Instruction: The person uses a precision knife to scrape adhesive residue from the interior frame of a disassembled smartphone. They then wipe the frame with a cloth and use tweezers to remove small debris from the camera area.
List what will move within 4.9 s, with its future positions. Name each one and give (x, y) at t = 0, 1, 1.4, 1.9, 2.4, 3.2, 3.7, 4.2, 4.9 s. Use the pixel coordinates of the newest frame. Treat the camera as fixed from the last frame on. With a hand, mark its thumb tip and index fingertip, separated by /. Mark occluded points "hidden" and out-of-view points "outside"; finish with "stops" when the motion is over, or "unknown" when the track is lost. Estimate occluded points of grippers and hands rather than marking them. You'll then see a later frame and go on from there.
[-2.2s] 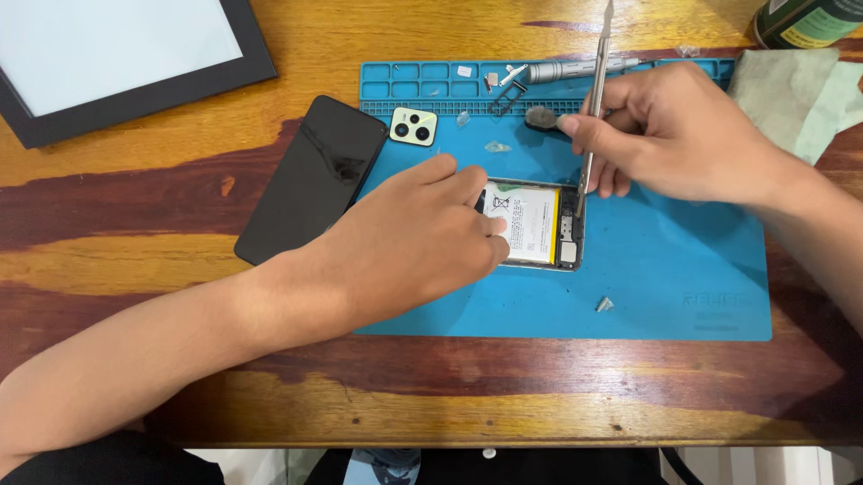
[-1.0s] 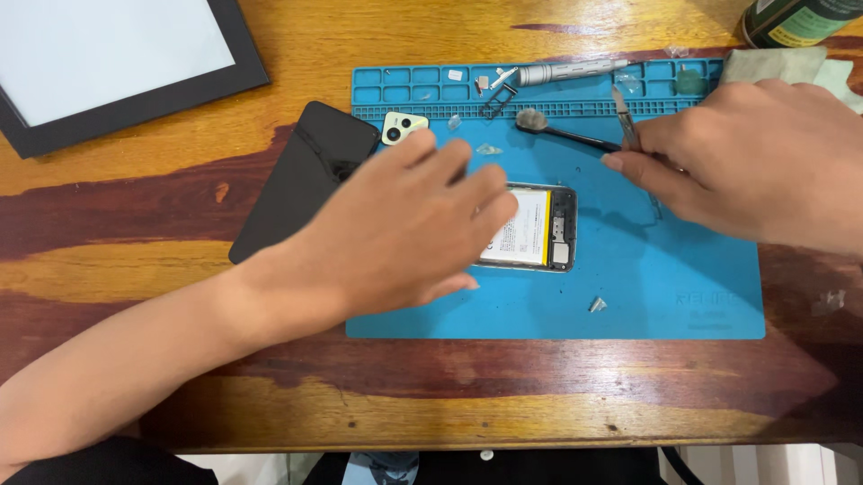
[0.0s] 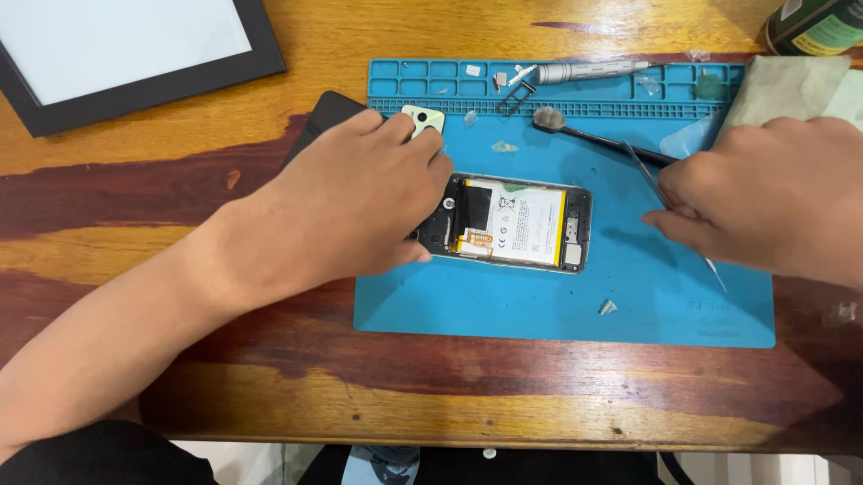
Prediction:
silver precision knife: (676, 214) (664, 244) (640, 266) stops
gray precision screwdriver: (589, 70) (589, 70) (589, 70) (573, 81) (565, 62) (483, 145) (464, 168) (466, 159) (460, 160)
left hand: (413, 255)/(412, 184) (413, 250)/(413, 173) (419, 254)/(406, 195) (489, 355)/(499, 267) (485, 369)/(416, 327) (459, 289)/(400, 196) (459, 302)/(403, 174) (453, 316)/(402, 177) (455, 318)/(407, 177)
right hand: (663, 226)/(709, 227) (653, 231)/(683, 228) (656, 223)/(707, 227) (604, 99)/(578, 57) (572, 93)/(612, 10) (467, 182)/(496, 110) (460, 180)/(481, 119) (452, 187)/(454, 132) (453, 188)/(469, 145)

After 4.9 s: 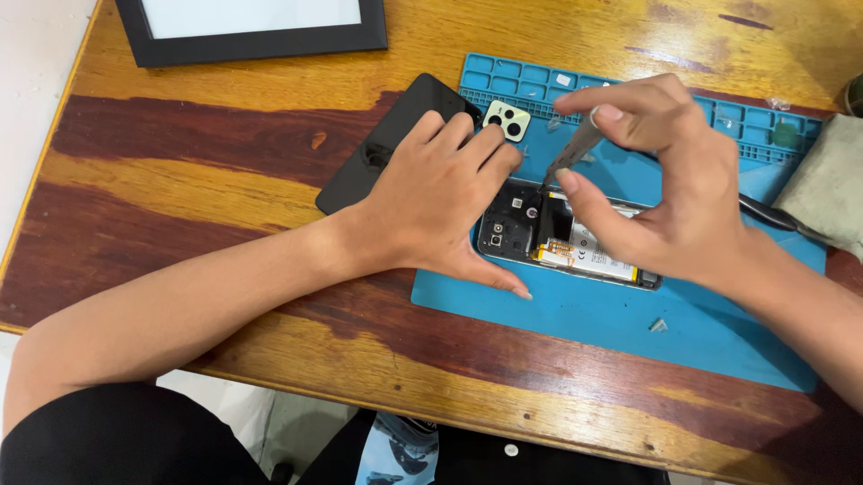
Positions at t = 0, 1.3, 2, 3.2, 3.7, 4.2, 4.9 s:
gray precision screwdriver: (576, 148) (577, 146) (582, 145) (553, 136) (544, 128) (536, 140) (530, 129)
left hand: (525, 302)/(504, 161) (527, 298)/(503, 164) (531, 302)/(501, 170) (526, 299)/(493, 165) (531, 281)/(494, 148) (531, 278)/(487, 165) (487, 127)/(475, 140)
right hand: (563, 173)/(612, 129) (582, 179)/(627, 124) (568, 177)/(622, 119) (546, 157)/(598, 104) (509, 142)/(562, 87) (514, 154)/(562, 118) (553, 152)/(559, 96)

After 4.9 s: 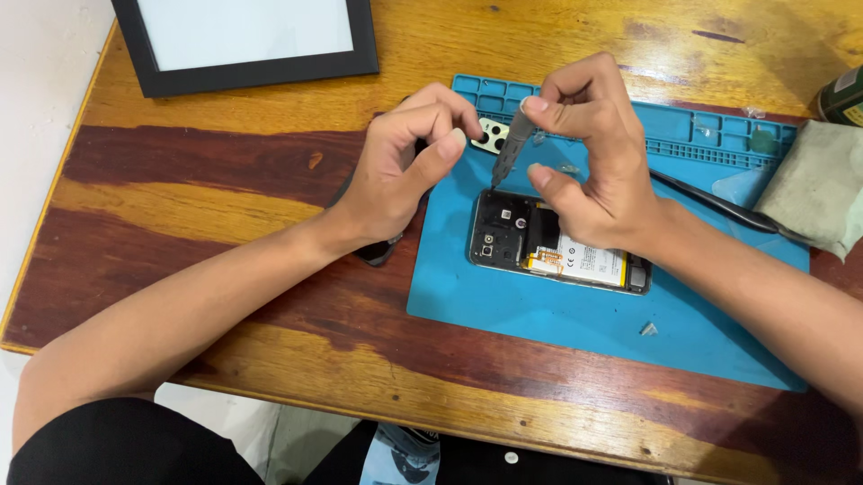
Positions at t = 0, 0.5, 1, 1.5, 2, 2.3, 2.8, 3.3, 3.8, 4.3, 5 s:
gray precision screwdriver: (512, 144) (504, 167) (511, 158) (514, 154) (544, 134) (581, 196) (559, 224) (549, 234) (549, 225) (551, 221) (548, 236)
left hand: (470, 145)/(462, 157) (465, 170)/(493, 166) (458, 169)/(493, 134) (485, 164)/(438, 175) (504, 309)/(470, 194) (507, 303)/(508, 182) (512, 293)/(511, 179) (514, 295)/(516, 180) (514, 294)/(514, 184) (516, 295)/(513, 217) (511, 288)/(538, 236)
right hand: (536, 165)/(536, 114) (509, 193)/(517, 145) (515, 184)/(529, 131) (505, 180)/(535, 126) (529, 154)/(583, 87) (561, 216)/(618, 154) (541, 248)/(587, 191) (542, 257)/(574, 199) (531, 250)/(576, 197) (577, 247)/(580, 192) (564, 256)/(574, 217)

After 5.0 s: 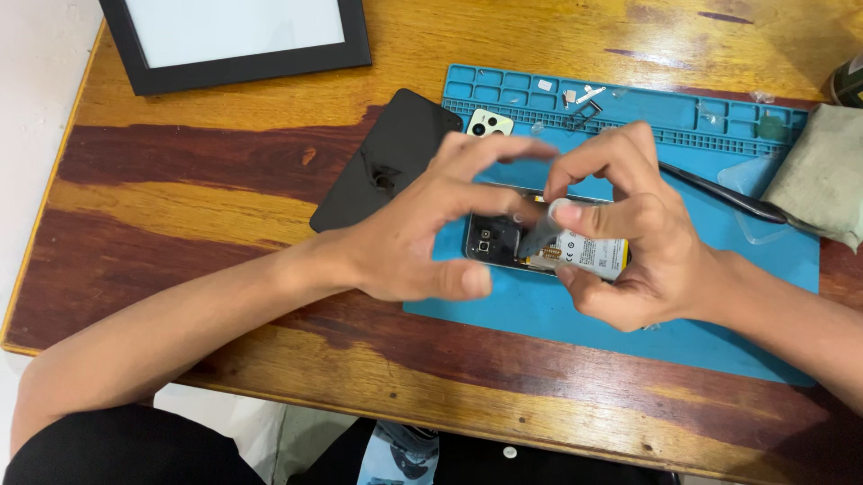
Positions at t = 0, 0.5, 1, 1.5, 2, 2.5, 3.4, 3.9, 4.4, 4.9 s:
gray precision screwdriver: (541, 234) (553, 222) (537, 228) (505, 222) (493, 223) (471, 254) (483, 235) (483, 228) (487, 221) (488, 216)
left hand: (498, 292)/(531, 234) (494, 243)/(521, 192) (485, 265)/(473, 156) (456, 270)/(461, 172) (462, 264)/(463, 171) (455, 259)/(458, 190) (434, 205)/(423, 199) (455, 287)/(459, 230) (447, 246)/(412, 206) (452, 249)/(397, 213)
right hand: (559, 253)/(566, 215) (579, 251)/(582, 205) (527, 256)/(527, 220) (504, 250)/(525, 181) (480, 252)/(504, 182) (483, 272)/(472, 256) (489, 266)/(479, 229) (502, 246)/(494, 214) (503, 247)/(502, 214) (512, 249)/(504, 208)

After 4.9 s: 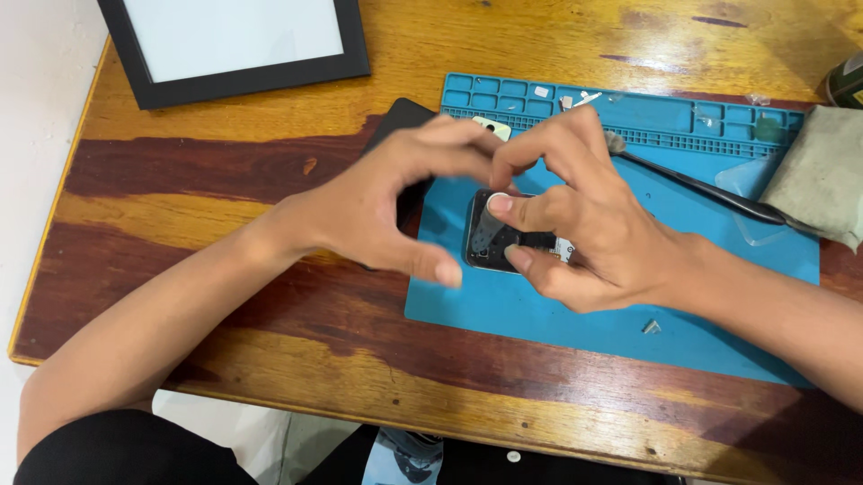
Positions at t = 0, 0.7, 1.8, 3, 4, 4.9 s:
gray precision screwdriver: (489, 222) (545, 193) (656, 179) (692, 167) (698, 189) (687, 175)
left hand: (454, 255)/(400, 220) (490, 293)/(483, 209) (466, 208)/(444, 202) (506, 251)/(486, 194) (506, 250)/(483, 194) (507, 255)/(482, 202)
right hand: (513, 254)/(504, 215) (545, 210)/(584, 139) (653, 202)/(639, 150) (690, 192)/(690, 153) (695, 217)/(686, 186) (694, 151)/(730, 106)

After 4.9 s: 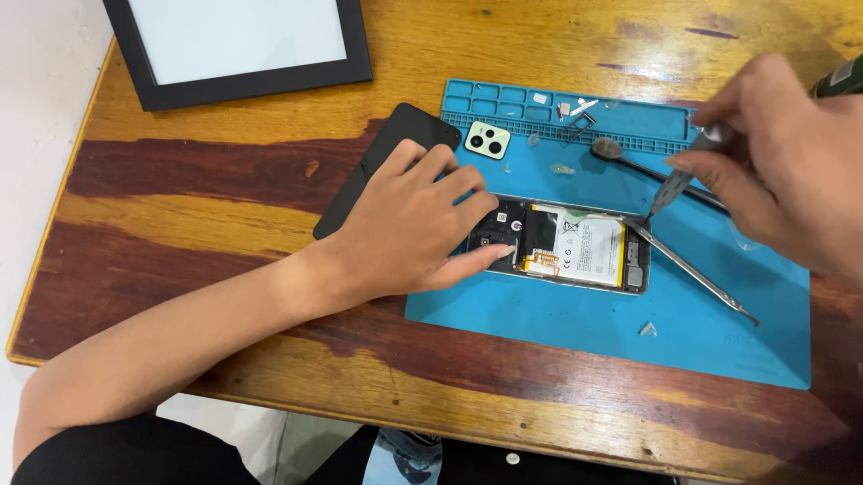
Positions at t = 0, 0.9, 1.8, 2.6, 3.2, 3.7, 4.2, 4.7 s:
gray precision screwdriver: (678, 179) (674, 185) (685, 192) (682, 181) (683, 183) (691, 190) stops
left hand: (505, 256)/(481, 204) (507, 251)/(483, 204) (523, 284)/(534, 179) (521, 285)/(534, 196) (522, 284)/(535, 202) stops
right hand: (684, 156)/(718, 112) (696, 167)/(698, 158) (705, 165)/(736, 160) (694, 178)/(717, 149) (712, 163)/(732, 149) (718, 160)/(736, 162) (721, 166)/(737, 169) (717, 173)/(727, 167)

